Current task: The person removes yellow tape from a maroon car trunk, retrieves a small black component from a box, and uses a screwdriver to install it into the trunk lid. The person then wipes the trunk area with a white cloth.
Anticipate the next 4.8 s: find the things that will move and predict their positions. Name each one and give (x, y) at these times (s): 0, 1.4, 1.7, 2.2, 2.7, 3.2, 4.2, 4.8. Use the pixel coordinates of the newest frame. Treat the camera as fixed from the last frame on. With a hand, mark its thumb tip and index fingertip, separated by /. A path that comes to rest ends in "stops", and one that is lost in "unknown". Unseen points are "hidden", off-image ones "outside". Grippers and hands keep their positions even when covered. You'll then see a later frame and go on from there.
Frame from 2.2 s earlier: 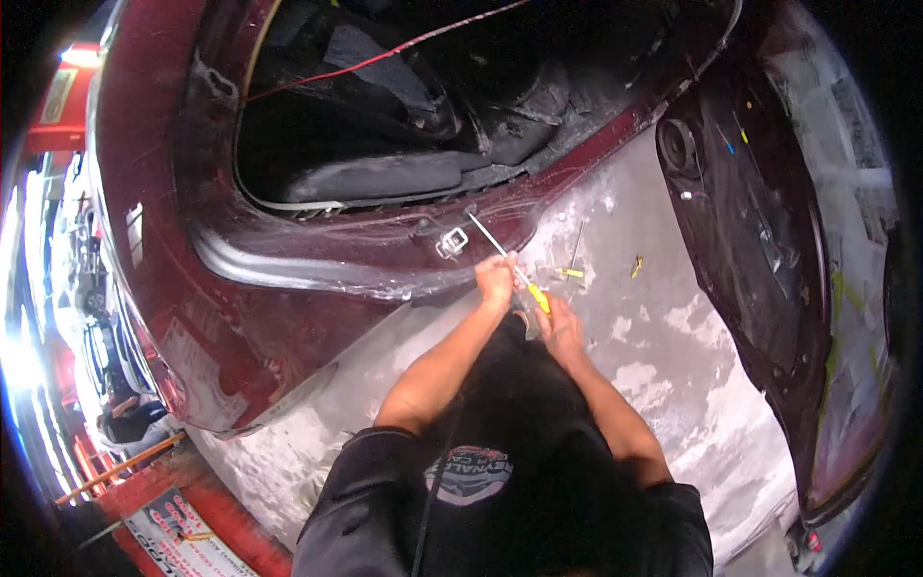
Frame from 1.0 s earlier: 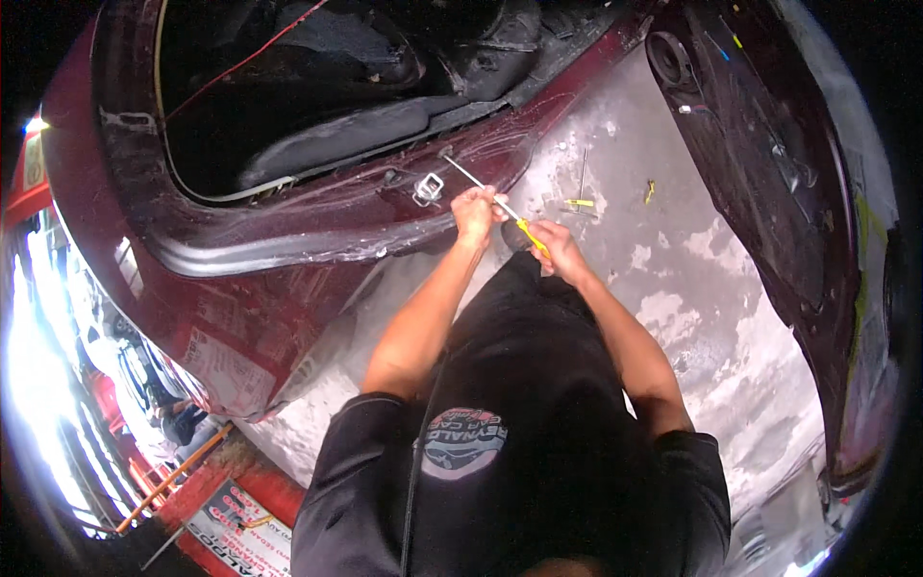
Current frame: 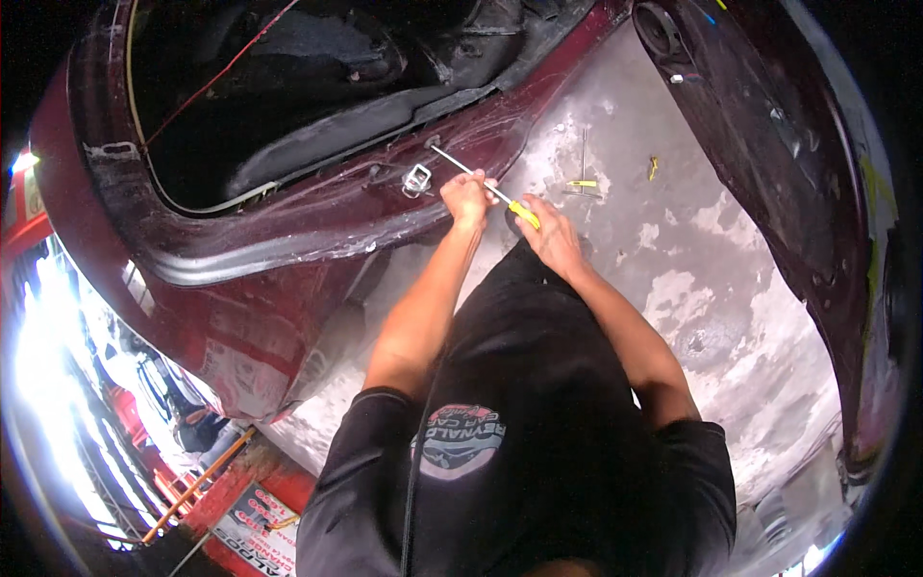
yellow-handled screwdriver: (492, 190) (487, 189) (484, 186) (482, 186) (484, 182) (479, 177) (520, 219) (547, 194)
left hand: (479, 170)/(483, 179) (480, 172)/(483, 180) (480, 172)/(482, 181) (475, 172)/(478, 176) (474, 170)/(476, 174) (474, 169)/(477, 174) (527, 196)/(529, 204) (564, 221)/(564, 215)
right hand: (524, 218)/(526, 201) (518, 219)/(523, 203) (518, 215)/(519, 205) (518, 216)/(522, 208) (517, 212)/(519, 209) (515, 208)/(522, 212) (551, 253)/(550, 245) (626, 375)/(626, 363)

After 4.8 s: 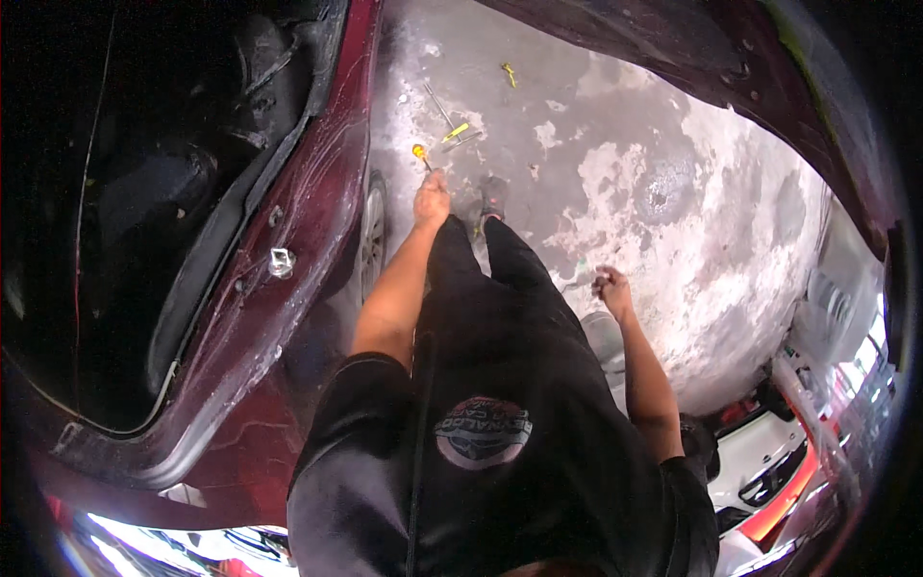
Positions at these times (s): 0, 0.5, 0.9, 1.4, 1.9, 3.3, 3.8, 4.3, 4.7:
yellow-handled screwdriver: (427, 164) (444, 157) stops
white cloth: hidden hidden hidden hidden hidden hidden hidden outside (696, 24)
left hand: (447, 186)/(444, 178) (476, 226)/(473, 219) (547, 232)/(549, 226) (604, 176)/(603, 173) (654, 151)/(650, 146) outside outside unknown
right hand: (600, 280)/(594, 268) (617, 285)/(610, 285) (680, 233)/(672, 237) (709, 211)/(709, 210) (744, 99)/(743, 101) unknown

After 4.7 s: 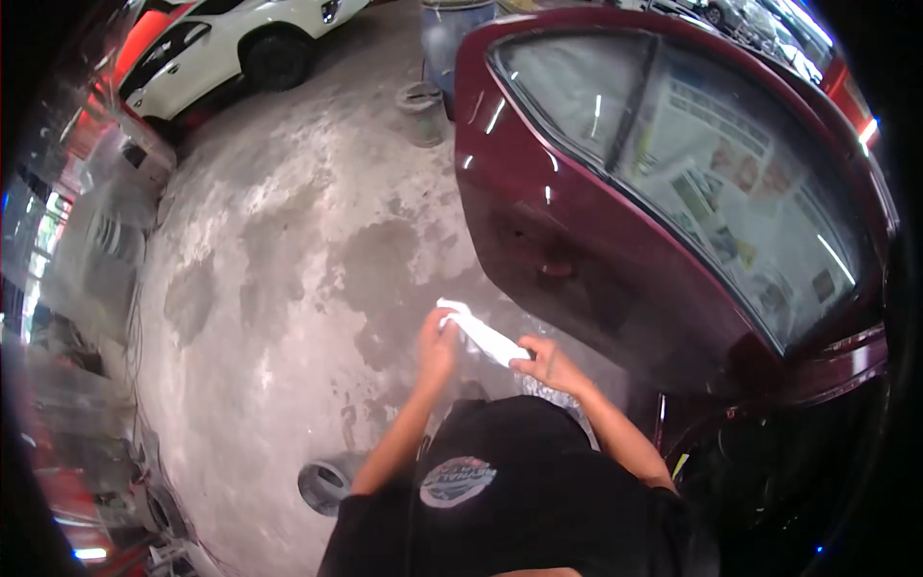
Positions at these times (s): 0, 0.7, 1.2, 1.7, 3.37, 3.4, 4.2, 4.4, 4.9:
white cloth: (483, 335) (355, 189) (394, 121) (495, 89) (879, 220) (883, 232) (860, 177) (781, 123) (844, 197)
left hand: (451, 323)/(455, 315) (346, 191)/(358, 190) (397, 121)/(410, 127) (491, 86)/(500, 93) (864, 224)/(875, 239) (873, 235)/(881, 249) (845, 180)/(852, 191) (754, 123)/(774, 116) (836, 186)/(847, 196)
right hand: (515, 361)/(515, 348) (361, 193)/(362, 178) (407, 104)/(416, 97) (474, 92)/(490, 82) (608, 19)/(584, 44) (609, 19)/(586, 42) (611, 16)/(602, 36) (608, 5)/(593, 30) (555, 13)/(524, 38)

